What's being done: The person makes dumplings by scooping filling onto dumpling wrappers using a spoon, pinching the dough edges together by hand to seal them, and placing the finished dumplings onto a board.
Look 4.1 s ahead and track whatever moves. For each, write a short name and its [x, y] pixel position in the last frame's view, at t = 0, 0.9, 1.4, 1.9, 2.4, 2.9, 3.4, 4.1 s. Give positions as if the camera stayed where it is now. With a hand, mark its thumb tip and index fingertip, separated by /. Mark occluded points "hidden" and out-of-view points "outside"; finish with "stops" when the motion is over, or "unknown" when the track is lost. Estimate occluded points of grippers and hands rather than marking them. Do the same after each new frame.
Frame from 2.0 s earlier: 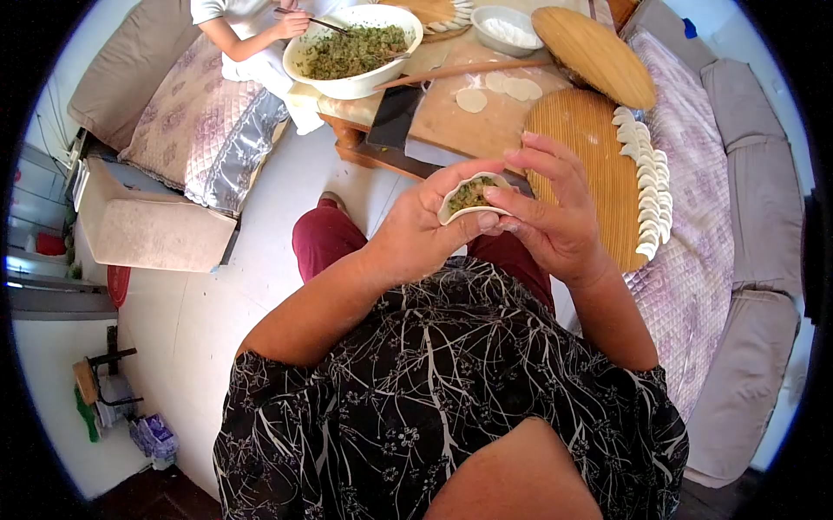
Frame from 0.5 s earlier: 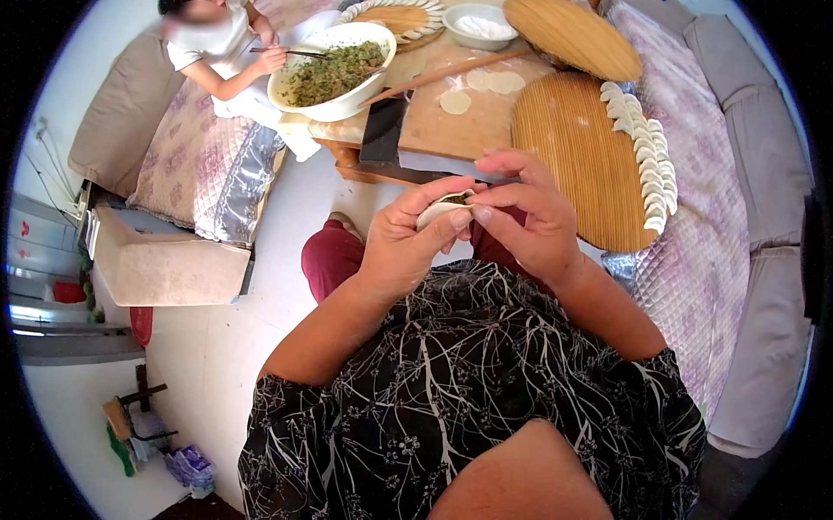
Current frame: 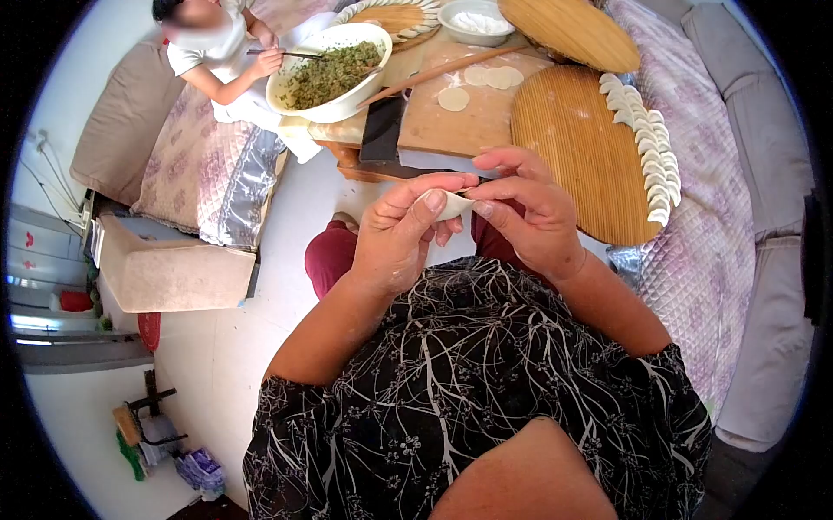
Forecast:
left hand: [437, 192]/[461, 181] [443, 209]/[463, 193] [449, 218]/[467, 199] [461, 227]/[451, 164] [467, 228]/[445, 156] [471, 230]/[445, 155] [473, 229]/[472, 189] [472, 221]/[480, 200]

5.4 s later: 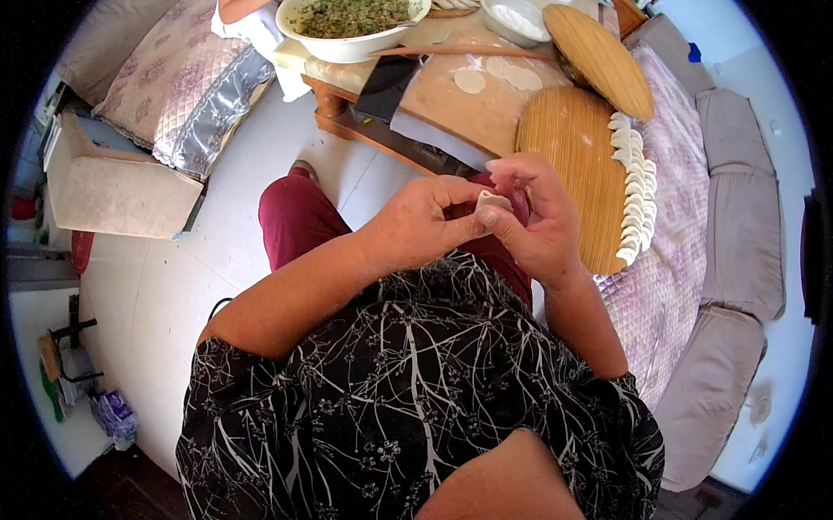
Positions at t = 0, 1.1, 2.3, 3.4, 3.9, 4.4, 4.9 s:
filled dumpling: [492, 204] [483, 177] [470, 178] [465, 193] [465, 201] [464, 217] [462, 223]
left hand: [494, 220]/[495, 211] [459, 186]/[445, 193] [454, 184]/[444, 200] [455, 188]/[441, 204] [458, 190]/[446, 205] [446, 186]/[431, 208] [459, 191]/[438, 203]
right hand: [489, 202]/[495, 188] [487, 187]/[474, 181] [494, 187]/[473, 172] [473, 198]/[454, 174] [473, 208]/[459, 192] [473, 219]/[456, 206] [462, 235]/[451, 224]

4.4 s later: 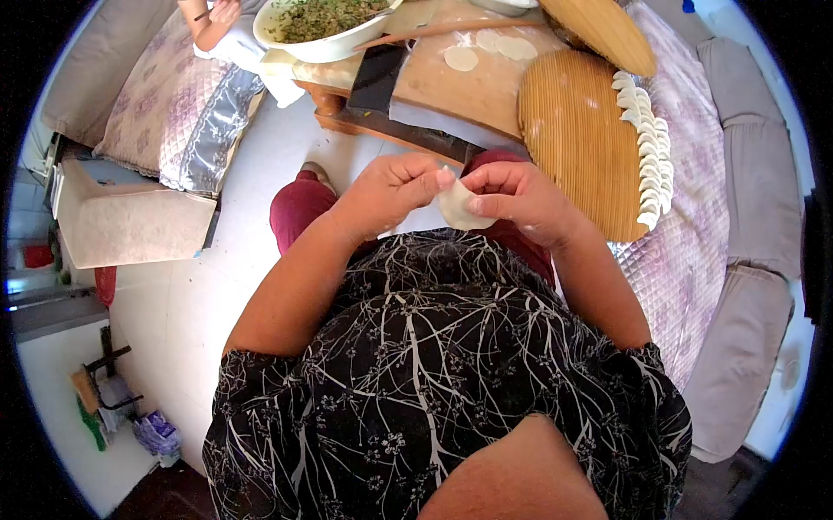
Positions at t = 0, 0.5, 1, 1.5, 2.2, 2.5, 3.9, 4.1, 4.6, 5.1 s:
filled dumpling: [459, 204] [461, 209] [489, 141] [577, 103] [634, 115] [622, 99] hidden hidden hidden hidden
round dumpling wrapper: [461, 57] [461, 57] [461, 57] [461, 57] [461, 57] [461, 57] [411, 65] [397, 63] [370, 60] [341, 48]
left hand: [443, 172]/[431, 196] [458, 174]/[439, 190] [464, 158]/[465, 155] [480, 143]/[474, 118] [428, 97]/[419, 84] [439, 80]/[432, 71] [375, 44]/[392, 41] [379, 51]/[396, 49] [354, 52]/[368, 47] [323, 43]/[339, 36]
right hand: [474, 203]/[457, 191] [467, 220]/[456, 210] [486, 163]/[476, 144] [572, 122]/[576, 114] [635, 124]/[642, 118] [511, 72]/[511, 67] [418, 47]/[419, 48] [400, 41]/[405, 37] [377, 17]/[387, 12] [406, 22]/[414, 23]

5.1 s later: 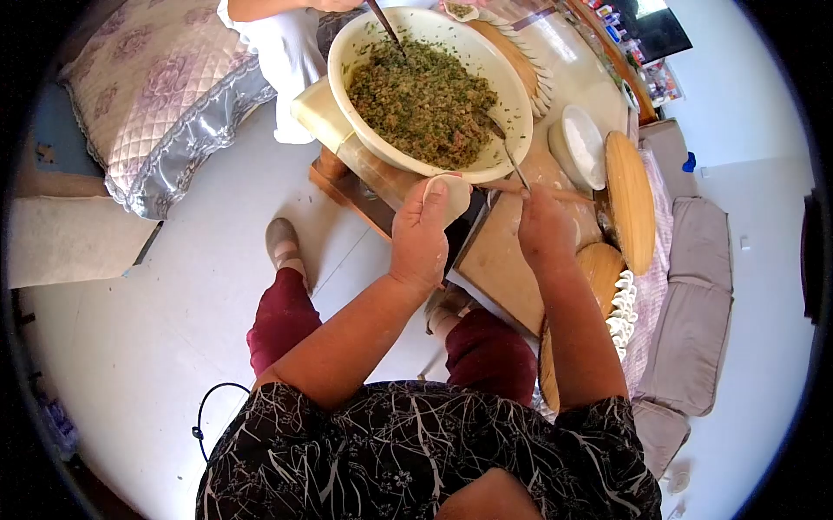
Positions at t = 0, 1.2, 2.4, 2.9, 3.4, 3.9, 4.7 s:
metal spoon: [508, 152] [506, 155] [522, 107] [497, 111] [477, 113] [483, 110] [488, 108]
right hand: [525, 198]/[527, 197] [522, 201]/[522, 208] [535, 111]/[529, 107] [513, 114]/[504, 110] [497, 121]/[485, 115] [516, 106]/[503, 107] [517, 96]/[508, 100]

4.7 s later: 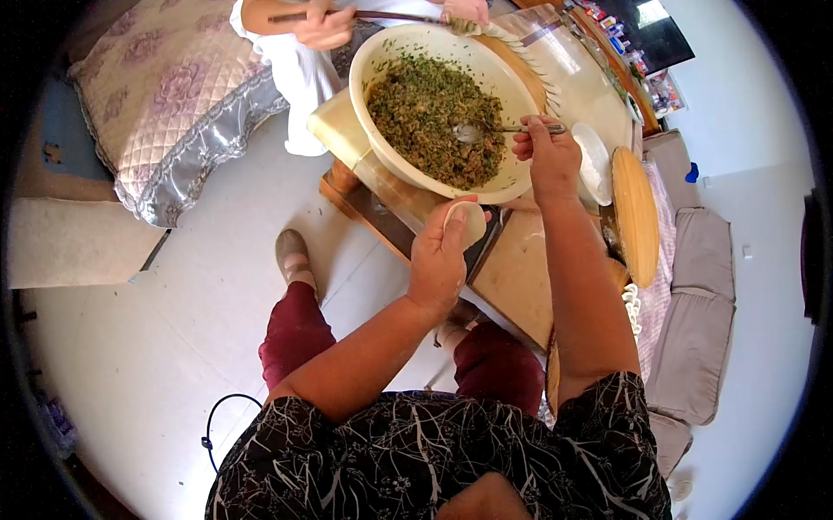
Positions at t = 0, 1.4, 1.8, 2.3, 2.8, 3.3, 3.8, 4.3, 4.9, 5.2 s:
metal spoon: [504, 129] [509, 159] [514, 159] [515, 150] [523, 145] [506, 155] [530, 145] [514, 147] [508, 154] [515, 153]
right hand: [531, 118]/[523, 122] [530, 147]/[522, 154] [517, 162]/[521, 159] [545, 144]/[534, 146] [546, 139]/[538, 140] [528, 150]/[519, 153] [552, 149]/[547, 147] [544, 154]/[535, 149] [541, 163]/[531, 156] [525, 165]/[523, 155]

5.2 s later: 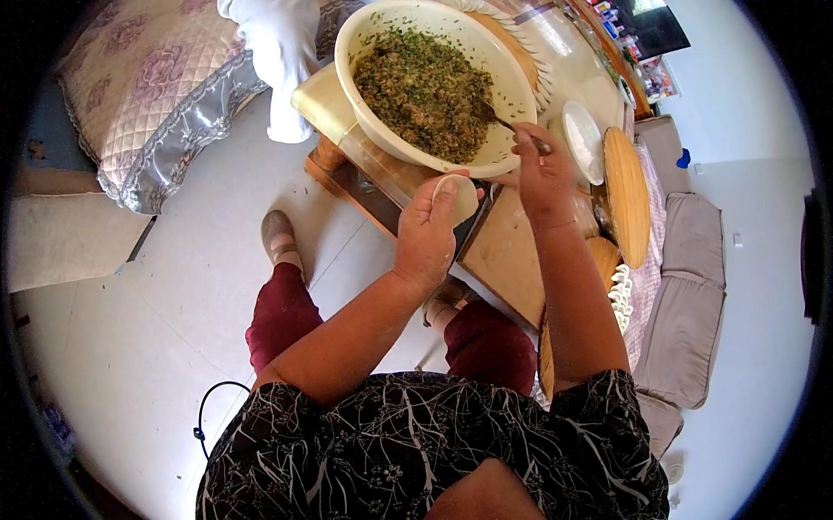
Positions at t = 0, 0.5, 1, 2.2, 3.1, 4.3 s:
right hand: [517, 138]/[516, 128] [532, 137]/[523, 131] [529, 141]/[521, 131] [558, 135]/[543, 131] [526, 131]/[513, 129] [528, 138]/[521, 134]

